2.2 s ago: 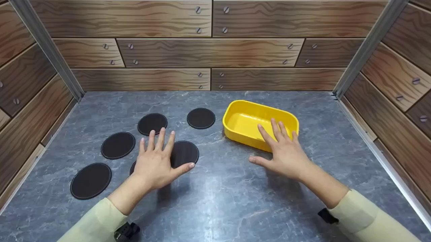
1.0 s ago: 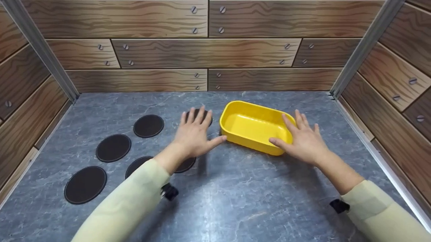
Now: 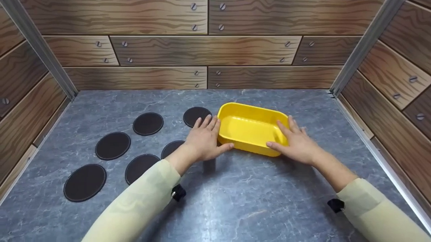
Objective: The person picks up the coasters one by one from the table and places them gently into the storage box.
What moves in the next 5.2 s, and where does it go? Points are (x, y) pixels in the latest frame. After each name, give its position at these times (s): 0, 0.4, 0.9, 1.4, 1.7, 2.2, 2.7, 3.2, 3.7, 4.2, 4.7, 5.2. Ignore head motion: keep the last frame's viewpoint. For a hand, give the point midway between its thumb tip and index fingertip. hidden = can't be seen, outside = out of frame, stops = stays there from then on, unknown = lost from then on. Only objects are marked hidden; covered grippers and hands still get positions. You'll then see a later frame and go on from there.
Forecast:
yellow plastic storage box: (253, 129) (246, 136) (242, 145) (241, 151) (240, 154) stops
left hand: (232, 135) (226, 146) (221, 159) (220, 167) (220, 171) (219, 173) (192, 152) (116, 143) (104, 165) (103, 174) (105, 175) (105, 176)
right hand: (277, 134) (273, 140) (269, 148) (268, 153) (268, 156) (272, 157) stops

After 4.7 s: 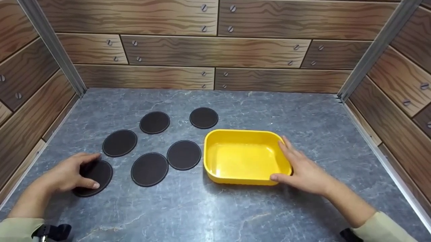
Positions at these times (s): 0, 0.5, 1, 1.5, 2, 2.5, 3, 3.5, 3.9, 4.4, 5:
round black coaster: (92, 178) (91, 179) (88, 178) (113, 164) (163, 149) (201, 145) (222, 146) (234, 149) (239, 152) (241, 156) (242, 159)
left hand: (111, 172) (112, 173) (110, 167) (129, 154) (173, 140) (208, 138) (229, 140) (241, 145) (245, 147) (247, 151) (245, 156)

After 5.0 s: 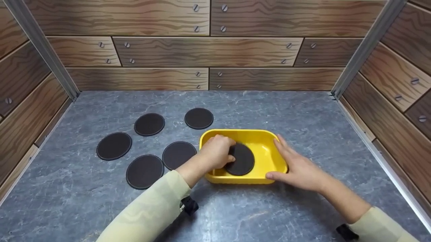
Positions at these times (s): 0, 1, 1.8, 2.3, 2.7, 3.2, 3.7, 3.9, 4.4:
left hand: (241, 155) (149, 118) (121, 136) (122, 144) (123, 145) (124, 145) (124, 144) (122, 143) (119, 141)

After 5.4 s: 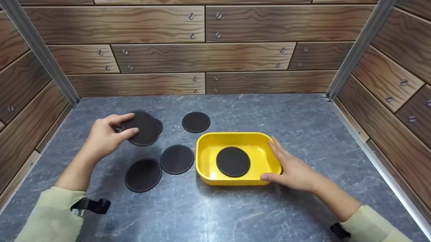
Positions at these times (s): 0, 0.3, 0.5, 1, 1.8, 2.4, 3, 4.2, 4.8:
round black coaster: (140, 128) (165, 126) (183, 126) (212, 134) (228, 153) (233, 157) stops
left hand: (145, 125) (169, 123) (187, 124) (216, 131) (234, 149) (237, 154) (235, 151) (161, 139) (151, 159)

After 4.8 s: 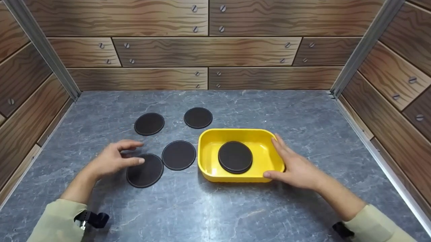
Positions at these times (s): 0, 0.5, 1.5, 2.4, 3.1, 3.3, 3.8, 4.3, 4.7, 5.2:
round black coaster: (145, 170) (145, 170) (145, 170) (145, 170) (143, 166) (142, 164) (141, 159) (140, 159) (139, 158) (148, 146)
left hand: (153, 155) (154, 163) (156, 168) (156, 168) (154, 165) (154, 162) (151, 154) (150, 158) (151, 154) (156, 143)

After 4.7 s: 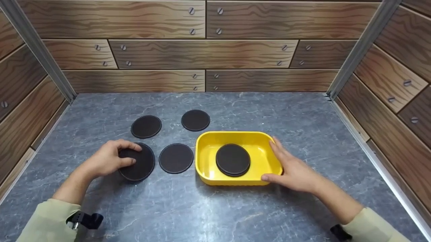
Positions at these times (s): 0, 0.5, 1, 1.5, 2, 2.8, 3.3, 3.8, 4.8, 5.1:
round black coaster: (136, 161) (145, 149) (171, 139) (204, 136) (226, 144) (234, 154) (234, 156) stops
left hand: (148, 157) (153, 146) (176, 139) (208, 136) (230, 143) (241, 152) (239, 153) (232, 142) (158, 117) (153, 121)

